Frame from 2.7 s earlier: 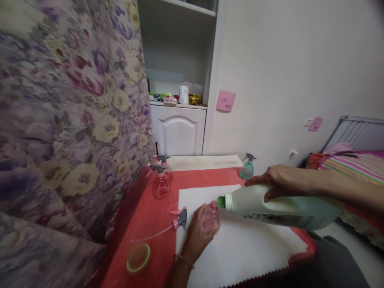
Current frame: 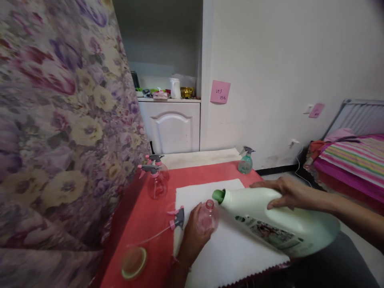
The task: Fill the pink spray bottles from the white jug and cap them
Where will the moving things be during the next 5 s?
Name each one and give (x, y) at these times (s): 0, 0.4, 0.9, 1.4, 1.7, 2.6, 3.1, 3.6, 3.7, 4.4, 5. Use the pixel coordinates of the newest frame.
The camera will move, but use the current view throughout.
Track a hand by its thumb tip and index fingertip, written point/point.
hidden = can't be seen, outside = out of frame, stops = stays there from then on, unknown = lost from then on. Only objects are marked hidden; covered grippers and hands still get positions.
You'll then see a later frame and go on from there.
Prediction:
white jug with green spout: (277, 220) (235, 177) (222, 176) stops
grey and pink spray head with tube: (179, 218) (179, 218) (179, 218) (179, 218) (179, 218) (180, 215) (168, 199) (166, 189) (175, 186) (203, 193) (204, 196)
left hand: (208, 228)/(201, 204) (208, 229)/(201, 204) (208, 228)/(201, 204) (208, 228)/(200, 204) (203, 232)/(197, 208) (172, 226)/(178, 218) (176, 211)/(168, 202) (184, 194)/(175, 184) (191, 191)/(183, 182) (211, 198)/(203, 192) (212, 201)/(205, 195)
right hand: (268, 206)/(251, 186) (243, 173)/(241, 155) (228, 181)/(235, 164) (230, 187)/(238, 172) (248, 197)/(250, 182) (238, 228)/(233, 222) (242, 229)/(236, 224) (250, 229)/(243, 222) (250, 229)/(243, 222) (227, 224)/(224, 212) (218, 227)/(218, 206)

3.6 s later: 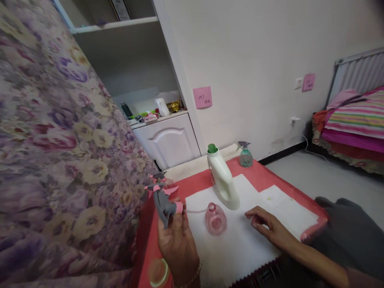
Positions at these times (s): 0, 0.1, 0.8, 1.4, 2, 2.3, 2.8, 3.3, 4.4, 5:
grey and pink spray head with tube: (164, 206) (174, 201) (205, 198) (207, 200) stops
left hand: (176, 209)/(170, 201) (184, 203)/(178, 196) (210, 203)/(204, 198) (212, 205)/(207, 200) (211, 208)/(207, 202) (213, 208)/(209, 202) (213, 207)/(211, 202) (214, 207)/(212, 202) (214, 211)/(211, 201) (213, 213)/(210, 202)
right hand: (252, 223)/(246, 217) (252, 223)/(246, 217) (231, 222)/(227, 211) (226, 226)/(221, 207) (222, 228)/(219, 205) (223, 228)/(219, 205) (220, 222)/(217, 202) (220, 210)/(215, 201) (211, 207)/(209, 204) (211, 208)/(208, 204)

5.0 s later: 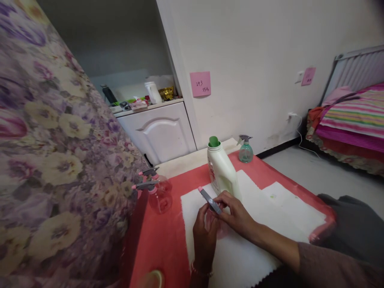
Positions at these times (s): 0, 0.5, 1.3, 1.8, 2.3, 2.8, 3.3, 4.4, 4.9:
left hand: (215, 217)/(211, 204) (212, 214)/(212, 203) (215, 212)/(215, 206) (216, 212)/(215, 204) (215, 211)/(216, 208) (213, 212)/(214, 207) (211, 202)/(213, 206) stops

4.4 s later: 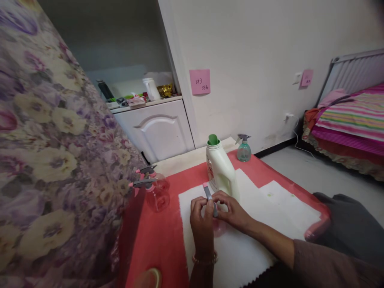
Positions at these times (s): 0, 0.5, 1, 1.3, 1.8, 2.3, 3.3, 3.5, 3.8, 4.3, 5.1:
grey and pink spray head with tube: (209, 197) (210, 197) (209, 197) (209, 196) (209, 196) (210, 196) (209, 196) (210, 196) (211, 199) (216, 195) (217, 198)
left hand: (209, 201)/(211, 206) (209, 202)/(211, 206) (209, 201)/(211, 206) (210, 201)/(211, 206) (210, 201)/(212, 207) (211, 201)/(212, 206) (210, 201)/(211, 205) (210, 200)/(211, 204) (200, 205)/(208, 202) (208, 214)/(214, 208) (201, 217)/(205, 215)
right hand: (211, 211)/(211, 208) (211, 211)/(213, 208) (210, 211)/(214, 206) (210, 211)/(212, 207) (209, 212)/(214, 206) (210, 212)/(212, 204) (211, 211)/(211, 206) (212, 216)/(211, 204) (217, 221)/(215, 203) (217, 209)/(215, 205) (220, 210)/(221, 207)

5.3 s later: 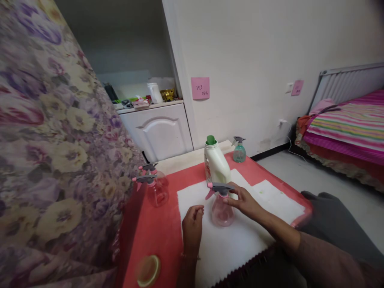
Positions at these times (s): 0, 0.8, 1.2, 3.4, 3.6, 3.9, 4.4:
round pink bottle: (222, 212) (235, 215) (235, 212) (247, 160) stops
grey and pink spray head with tube: (220, 190) (233, 195) (233, 193) (247, 145) stops
left hand: (201, 210)/(204, 209) (193, 217)/(195, 216) (190, 222)/(190, 220) unknown
right hand: (223, 199)/(221, 195) (236, 226)/(235, 199) (237, 224)/(234, 198) (246, 163)/(247, 153) (246, 163)/(247, 153) unknown

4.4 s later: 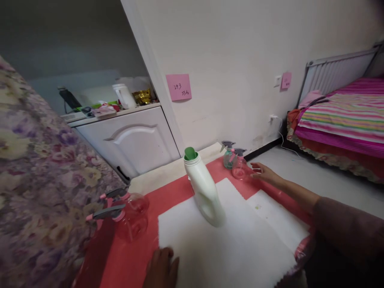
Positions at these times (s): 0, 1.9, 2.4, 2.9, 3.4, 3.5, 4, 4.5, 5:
pink spray bottle with grey trigger: (128, 223) hidden (131, 229) (197, 251) (254, 262) (256, 259) (263, 259) stops

